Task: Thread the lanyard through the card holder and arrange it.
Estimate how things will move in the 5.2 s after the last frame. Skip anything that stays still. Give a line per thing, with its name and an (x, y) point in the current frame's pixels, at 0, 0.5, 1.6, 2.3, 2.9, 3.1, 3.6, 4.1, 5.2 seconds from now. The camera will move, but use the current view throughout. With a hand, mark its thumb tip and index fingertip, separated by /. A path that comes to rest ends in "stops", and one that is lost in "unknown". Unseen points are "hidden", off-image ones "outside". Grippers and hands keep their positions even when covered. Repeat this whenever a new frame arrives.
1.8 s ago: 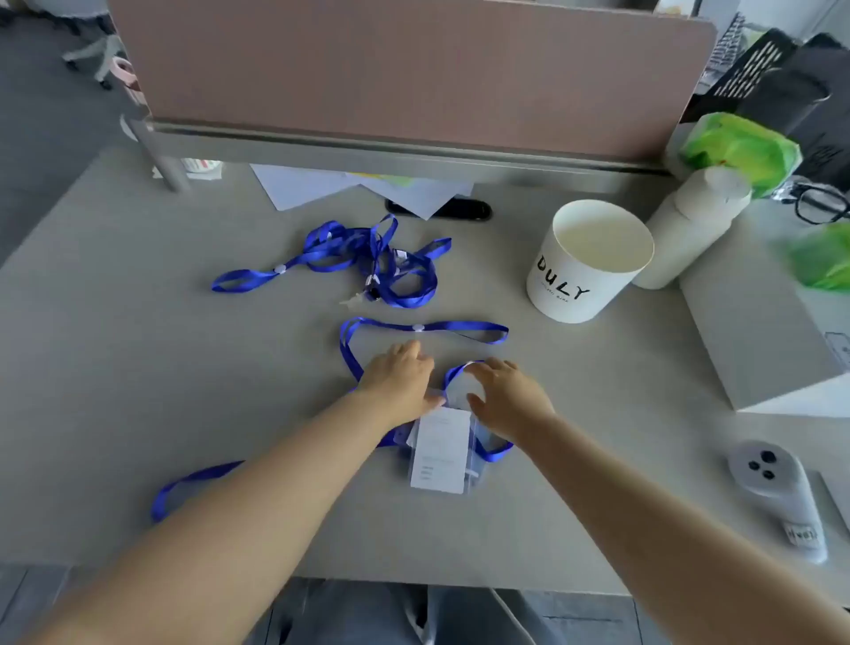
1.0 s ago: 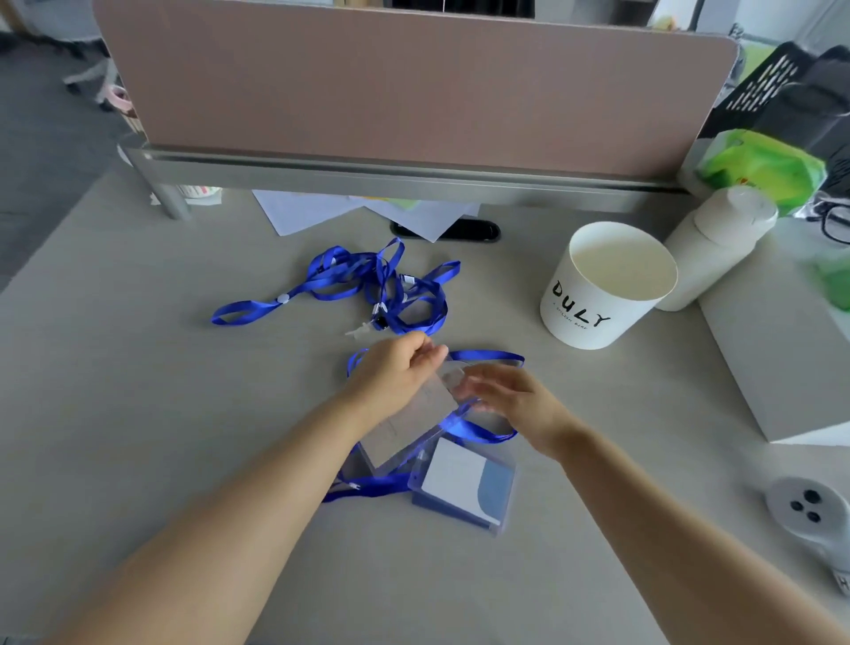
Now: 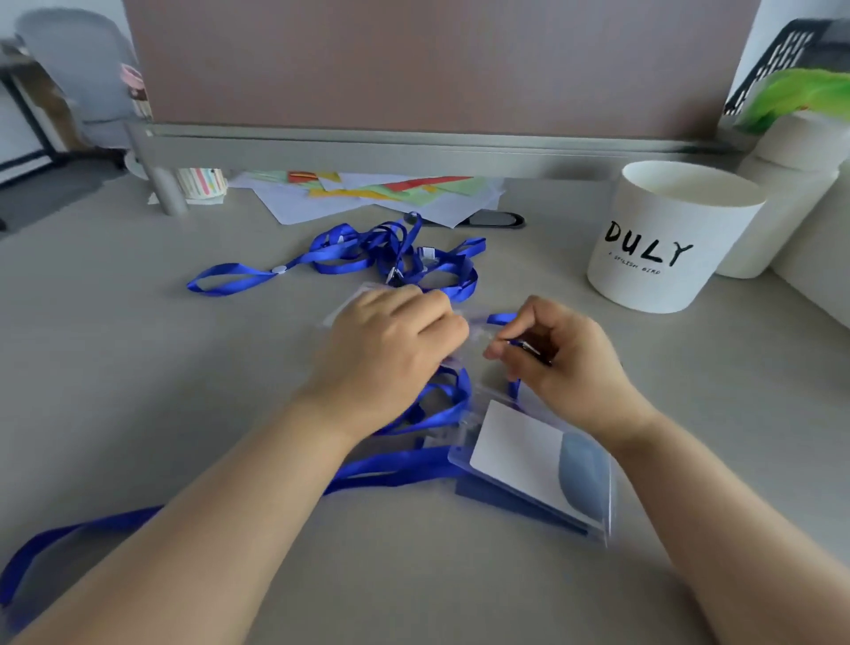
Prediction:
clear card holder with white-grey card: (361, 306) (382, 317) (453, 321) (424, 307) (422, 299) (423, 303) (461, 320) (440, 342) (399, 365)
blue lanyard with white slider: (505, 322) (527, 320) (520, 318) (516, 315) (515, 313) (518, 309) (496, 307) (465, 304) (491, 306)
left hand: (423, 324)/(435, 337) (463, 333)/(462, 356) (466, 364)/(472, 341) (460, 350)/(465, 353) (467, 340)/(451, 362) (465, 339)/(453, 359) (469, 341)/(460, 340) (459, 341)/(457, 350) (425, 335)/(413, 328)
right hand: (491, 346)/(502, 346) (491, 360)/(476, 354) (485, 365)/(475, 362) (483, 360)/(464, 353) (478, 355)/(462, 352) (480, 353)/(469, 355) (482, 352)/(472, 354) (481, 355)/(468, 357) (496, 350)/(479, 341)

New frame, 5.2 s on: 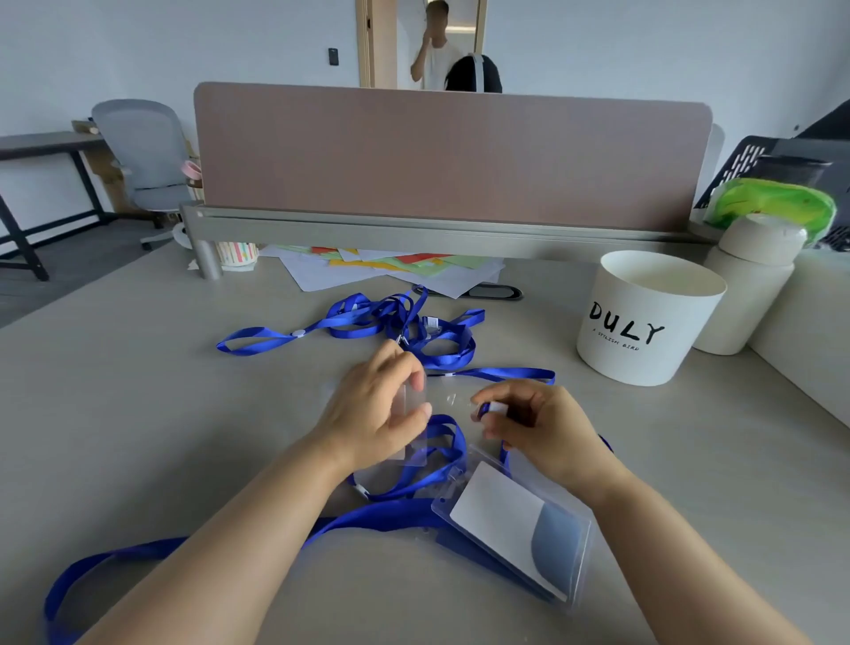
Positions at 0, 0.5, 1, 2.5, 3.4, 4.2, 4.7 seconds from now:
clear card holder with white-grey card: (398, 428) (452, 450) (429, 356) (547, 318) (313, 379) (333, 367) (318, 377)
blue lanyard with clear clip: (442, 338) (442, 338) (442, 338) (442, 338) (442, 338) (450, 322) (453, 332)
blue lanyard with white slider: (485, 375) (535, 370) (497, 359) (541, 368) (495, 372) (515, 426) (515, 426)
left hand: (422, 402)/(413, 394) (543, 403)/(555, 406) (492, 274)/(520, 287) (542, 231)/(550, 273) (323, 332)/(314, 351) (345, 334)/(342, 324) (353, 382)/(333, 356)
right hand: (486, 417)/(469, 409) (553, 270)/(561, 266) (566, 319)/(575, 285) (658, 239)/(657, 262) (402, 374)/(396, 365) (397, 331)/(390, 335) (373, 336)/(367, 345)

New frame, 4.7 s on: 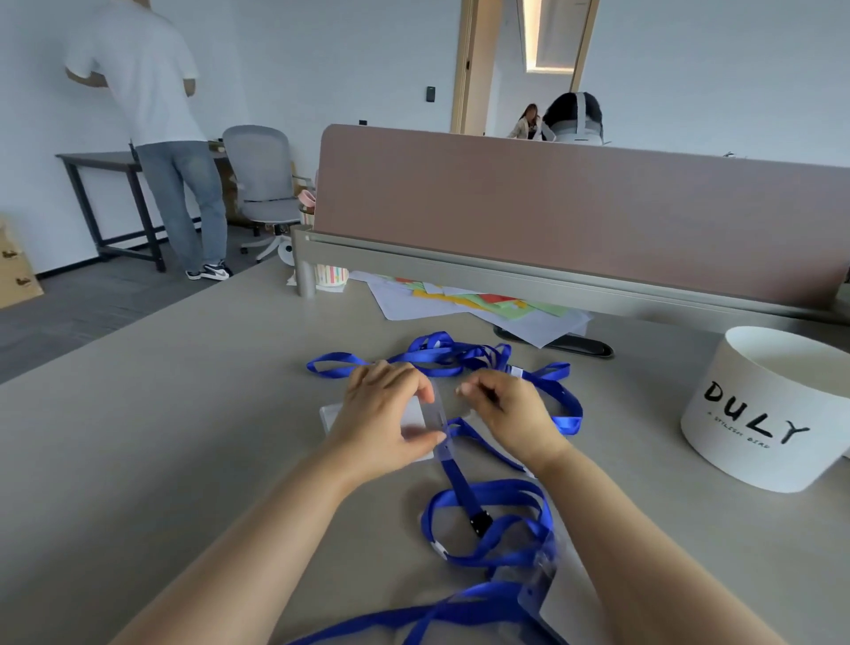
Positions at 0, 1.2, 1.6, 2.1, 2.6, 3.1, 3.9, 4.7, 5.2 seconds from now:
clear card holder with white-grey card: (409, 423) (400, 451) (402, 433) (393, 429) (392, 428) (311, 434) (347, 435) (167, 453) (167, 449)
blue lanyard with clear clip: (551, 395) (531, 401) (534, 402) (534, 403) (534, 405) (534, 405) (539, 386) (360, 386) (363, 303)
left hand: (443, 434)/(426, 404) (428, 420)/(418, 414) (431, 416)/(419, 398) (434, 425)/(427, 428) (423, 432)/(419, 437) (426, 409)/(428, 415) (388, 389)/(408, 382) (243, 368)/(245, 402) (233, 314)/(244, 351)
right hand: (464, 386)/(455, 393) (425, 429)/(431, 418) (435, 428)/(438, 407) (433, 426)/(427, 416) (435, 424)/(429, 426) (437, 420)/(433, 428) (459, 400)/(448, 414) (384, 372)/(377, 391) (322, 257)/(318, 273)

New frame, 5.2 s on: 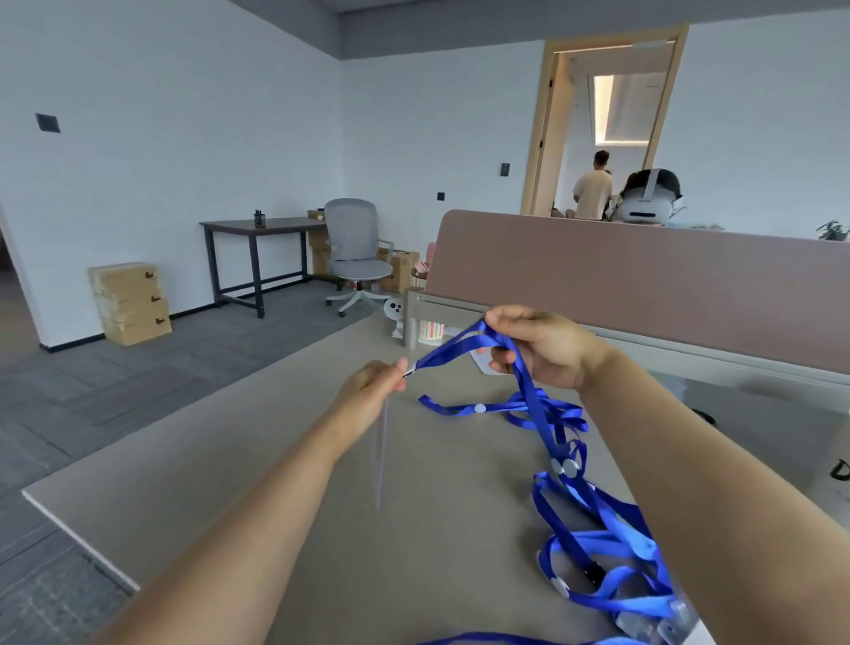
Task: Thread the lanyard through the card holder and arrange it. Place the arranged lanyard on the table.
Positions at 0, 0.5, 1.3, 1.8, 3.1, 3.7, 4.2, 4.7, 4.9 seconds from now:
clear card holder with white-grey card: (382, 452) (415, 405) (137, 477) (102, 507) (136, 512) stops
blue lanyard with clear clip: (511, 356) (507, 335) (386, 391) (335, 402) (369, 399) (382, 406) (398, 443) (408, 415) (401, 404)
left hand: (404, 358)/(404, 388) (410, 316)/(413, 351) (256, 417)/(227, 446) (207, 452)/(226, 418) (276, 413)/(266, 423) (341, 435)/(340, 441) (348, 459)/(343, 420) (423, 383)/(427, 380) (410, 372)/(413, 377)
right hand: (482, 320)/(483, 332) (492, 289)/(465, 280) (371, 387)/(380, 397) (324, 397)/(313, 402) (381, 402)/(374, 399) (424, 409)/(397, 376) (453, 414)/(442, 408) (433, 359)/(434, 347) (424, 331)/(426, 327)

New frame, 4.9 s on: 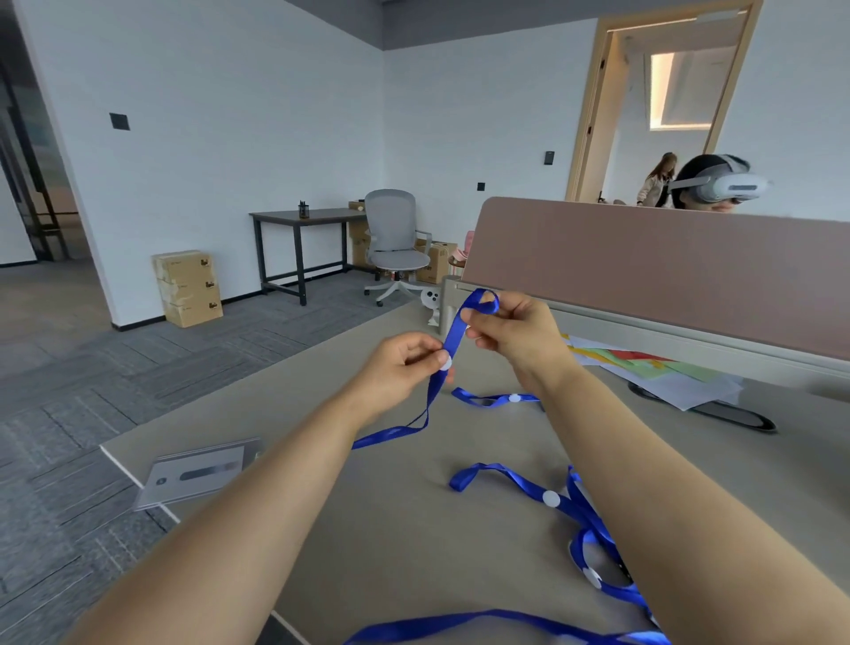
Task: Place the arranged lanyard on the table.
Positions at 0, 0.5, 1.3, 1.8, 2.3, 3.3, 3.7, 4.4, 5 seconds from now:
blue lanyard with clear clip: (436, 386) (425, 372) (383, 352) (396, 368) (415, 344) (372, 376) (359, 374) (370, 380) (361, 376)
left hand: (446, 355)/(449, 360) (432, 364)/(440, 366) (365, 386)/(358, 365) (393, 345)/(390, 333) (428, 324)/(429, 328) (331, 400)/(324, 393) (321, 396)/(296, 397) (310, 395)/(298, 405) (317, 408)/(297, 408)
right hand: (461, 315)/(463, 311) (474, 293)/(482, 306) (428, 310)/(426, 314) (406, 328)/(413, 325) (442, 284)/(441, 298) (440, 345)/(432, 347) (434, 341)/(429, 346) (425, 342)/(425, 347) (410, 327)/(409, 332)

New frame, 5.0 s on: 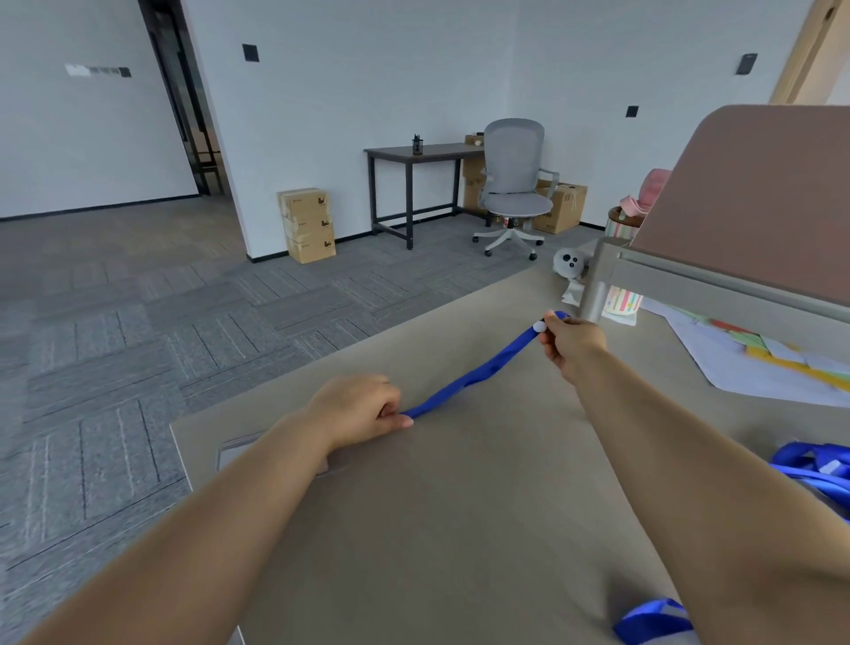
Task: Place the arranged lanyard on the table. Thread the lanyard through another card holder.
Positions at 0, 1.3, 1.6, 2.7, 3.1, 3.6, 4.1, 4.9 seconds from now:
blue lanyard with clear clip: (471, 378) (445, 370) (455, 369) (514, 334) (457, 360) stops
left hand: (411, 415)/(386, 413) (380, 399)/(391, 397) (419, 352)/(442, 346) (486, 344)/(503, 335) (485, 361)/(478, 366) (681, 551)/(661, 546) outside outside
right hand: (546, 314)/(544, 319) (506, 360)/(486, 352) (527, 342)/(513, 327) (543, 348)/(522, 320) (555, 345)/(538, 344) (812, 562)/(784, 546) outside outside

